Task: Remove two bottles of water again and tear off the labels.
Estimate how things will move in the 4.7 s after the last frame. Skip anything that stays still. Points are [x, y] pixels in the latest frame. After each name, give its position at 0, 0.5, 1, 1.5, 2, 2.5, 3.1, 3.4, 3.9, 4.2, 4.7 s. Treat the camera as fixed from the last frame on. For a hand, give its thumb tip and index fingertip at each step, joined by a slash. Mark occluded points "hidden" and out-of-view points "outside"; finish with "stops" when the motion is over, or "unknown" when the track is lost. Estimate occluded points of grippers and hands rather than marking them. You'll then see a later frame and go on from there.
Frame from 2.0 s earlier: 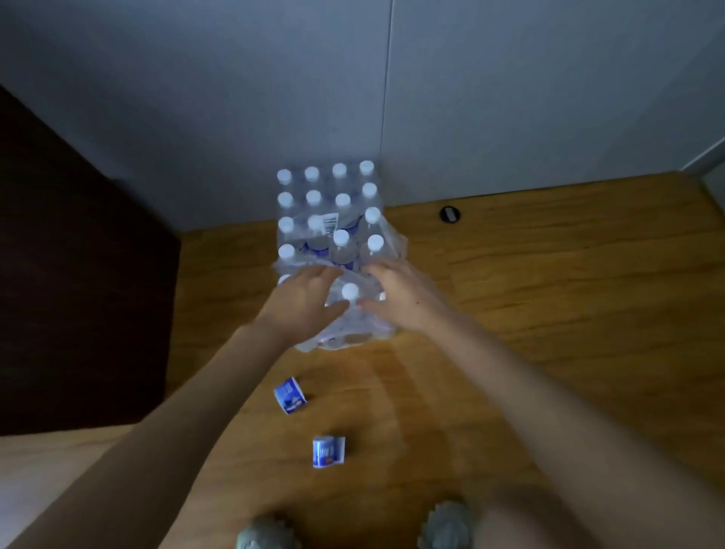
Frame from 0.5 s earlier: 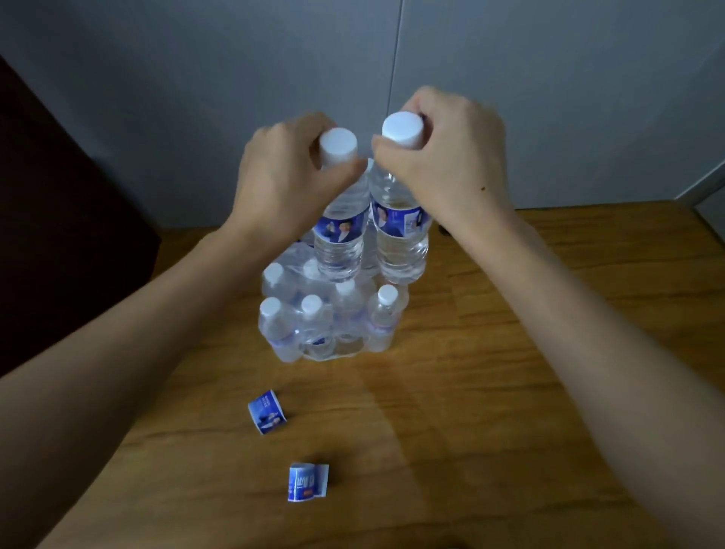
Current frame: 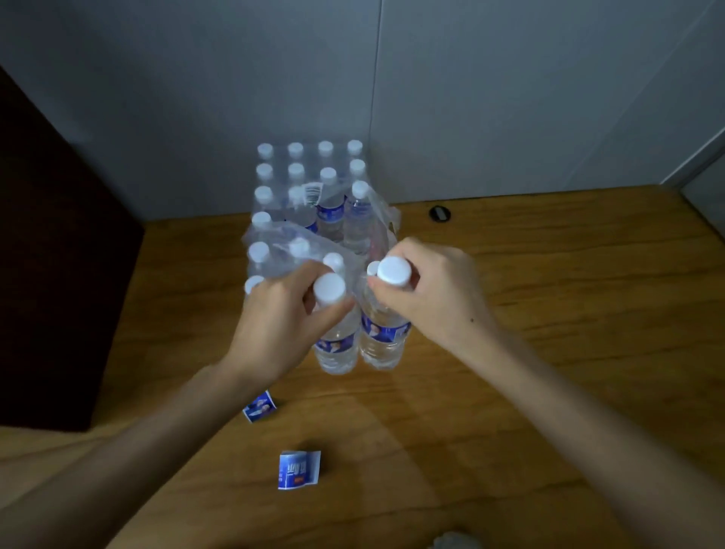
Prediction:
clear water bottle with white cap: [335, 328] [334, 372] [336, 366] [315, 378] [326, 373] [323, 363] [327, 355] [329, 359] [327, 359] [333, 361] [335, 360]
clear water bottle with white cap: [386, 318] [366, 369] [356, 374] [322, 373] stops
blue bottle label: [335, 342] [329, 356] [324, 369] [319, 381] [322, 359] [322, 350] [327, 349] [327, 359] [328, 356] [330, 354] [339, 347]
blue bottle label: [385, 328] [369, 373] [366, 377] [357, 376] stops
left hand: [349, 296]/[329, 292] [347, 359]/[336, 348] [349, 379]/[336, 331] [330, 379]/[316, 327] [324, 357]/[319, 317] [327, 357]/[297, 318] [313, 349]/[306, 322] [299, 347]/[298, 352] [288, 349]/[301, 356] [280, 346]/[290, 361] [275, 333]/[277, 324]
right hand: [369, 279]/[393, 274] [362, 353]/[375, 343] [361, 366]/[382, 330] [319, 408]/[331, 351] [319, 396]/[326, 344] [305, 390]/[335, 333] [312, 387]/[334, 320] [310, 389]/[337, 326] [311, 393]/[334, 327] [314, 394]/[339, 327] [318, 395]/[340, 326]

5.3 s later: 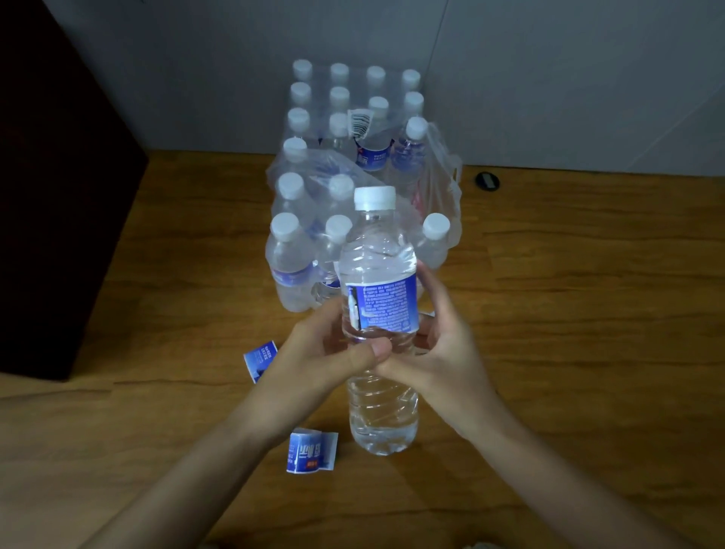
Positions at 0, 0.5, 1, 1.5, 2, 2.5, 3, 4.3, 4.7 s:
clear water bottle with white cap: [379, 321] [348, 322] [330, 325] [328, 328] [335, 309] [352, 328] [366, 317] stops
clear water bottle with white cap: [407, 342] [407, 342] [407, 342] [407, 342] [407, 342] [407, 342] [407, 342] [438, 332] [469, 317]
blue bottle label: [382, 304] [358, 301] [381, 288] [398, 279] [455, 247] [457, 258] [396, 269] [268, 331] [268, 331]
blue bottle label: [405, 352] [405, 352] [405, 352] [405, 352] [405, 352] [405, 352] [405, 352] [427, 349] [453, 328]
left hand: [391, 345]/[398, 304] [367, 337]/[364, 297] [362, 332]/[341, 298] [359, 330]/[324, 301] [364, 330]/[334, 290] [375, 349]/[342, 301] [370, 273]/[377, 267] [438, 368]/[430, 292] [464, 373]/[447, 291]
right hand: [355, 362]/[403, 257] [374, 315]/[392, 265] [408, 297]/[421, 266] [404, 299]/[409, 268] [459, 264]/[472, 234] [462, 272]/[467, 239] [407, 284]/[406, 245] [434, 312]/[452, 301] [472, 252]/[487, 261]

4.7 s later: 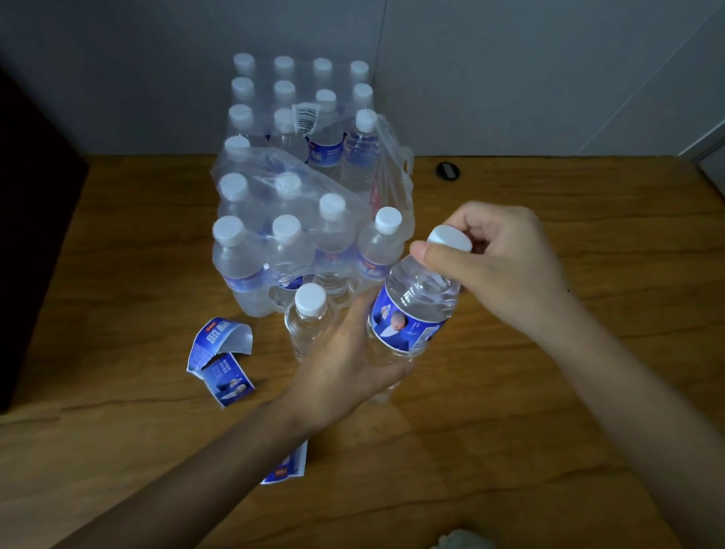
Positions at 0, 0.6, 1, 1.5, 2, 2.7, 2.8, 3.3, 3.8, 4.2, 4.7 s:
clear water bottle with white cap: [409, 312] [391, 312] [383, 323] [376, 325] [378, 326] [388, 330] [397, 323] [401, 335] [405, 332] [424, 320] [408, 318]
blue bottle label: [402, 324] [391, 298] [385, 312] [379, 310] [379, 306] [388, 315] [394, 307] [385, 328] [385, 353] [365, 406] [344, 444]
left hand: [419, 367]/[397, 286] [424, 348]/[374, 285] [413, 356]/[361, 299] [410, 359]/[370, 303] [408, 356]/[374, 298] [418, 371]/[383, 312] [414, 361]/[391, 307] [376, 318]/[356, 334] [379, 330]/[358, 364] [362, 403]/[352, 378] [380, 456]/[352, 403]
right hand: [408, 246]/[429, 253] [420, 311]/[423, 300] [419, 314]/[414, 321] [429, 313]/[428, 317] [443, 292]/[448, 277] [369, 356]/[383, 302] [377, 344]/[395, 294] [370, 355]/[398, 309] [387, 341]/[404, 307] [398, 343]/[426, 297] [384, 347]/[411, 291]

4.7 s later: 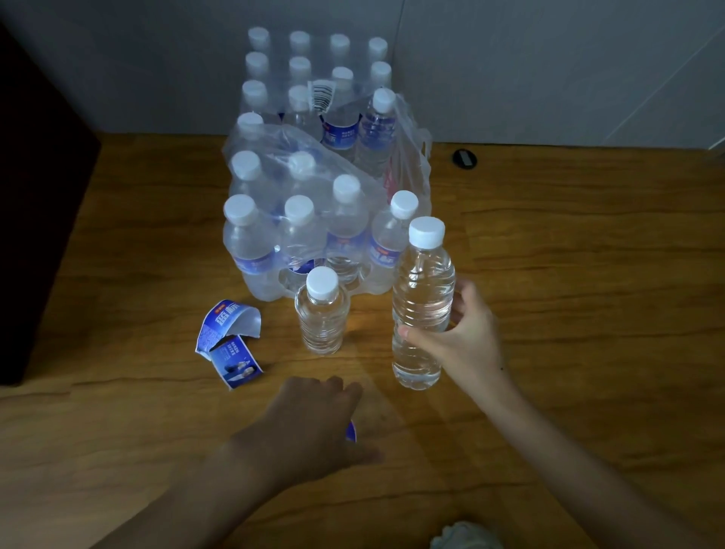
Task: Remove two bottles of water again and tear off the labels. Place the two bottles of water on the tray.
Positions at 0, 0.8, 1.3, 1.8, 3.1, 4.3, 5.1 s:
clear water bottle with white cap: [323, 312] [326, 309] [336, 299] hidden hidden hidden hidden
clear water bottle with white cap: [423, 306] [377, 313] [394, 295] hidden hidden hidden hidden
blue bottle label: [350, 431] [340, 411] stops
left hand: [388, 444]/[360, 391] [349, 320]/[329, 273] [357, 303]/[341, 267] unknown
right hand: [396, 334]/[427, 278] [352, 328]/[372, 266] [368, 309]/[385, 258] unknown

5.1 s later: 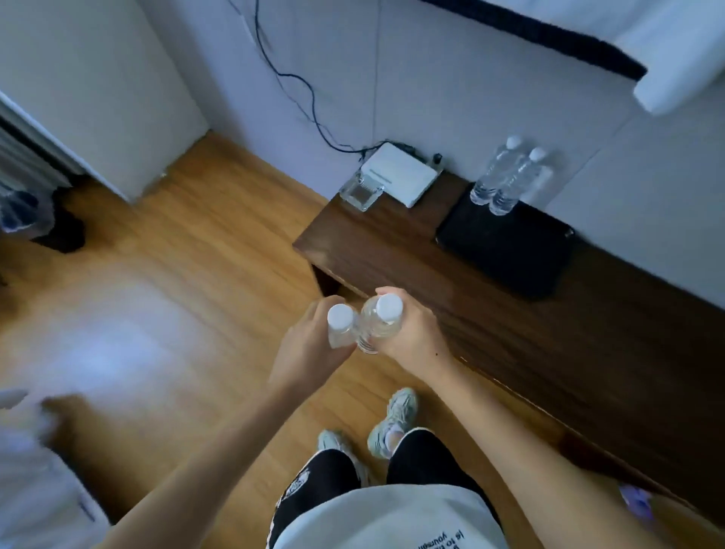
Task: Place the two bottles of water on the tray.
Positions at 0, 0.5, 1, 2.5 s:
clear water bottle with white cap: [344, 328] [478, 260] [470, 243] [478, 204]
clear water bottle with white cap: [381, 319] [509, 269] [492, 255] [499, 222]
left hand: [361, 342]/[346, 308] [490, 274]/[487, 248] [478, 256]/[479, 237] [486, 219]/[481, 192]
right hand: [363, 335]/[376, 292] [488, 270]/[515, 247] [474, 256]/[498, 241] [481, 223]/[506, 214]

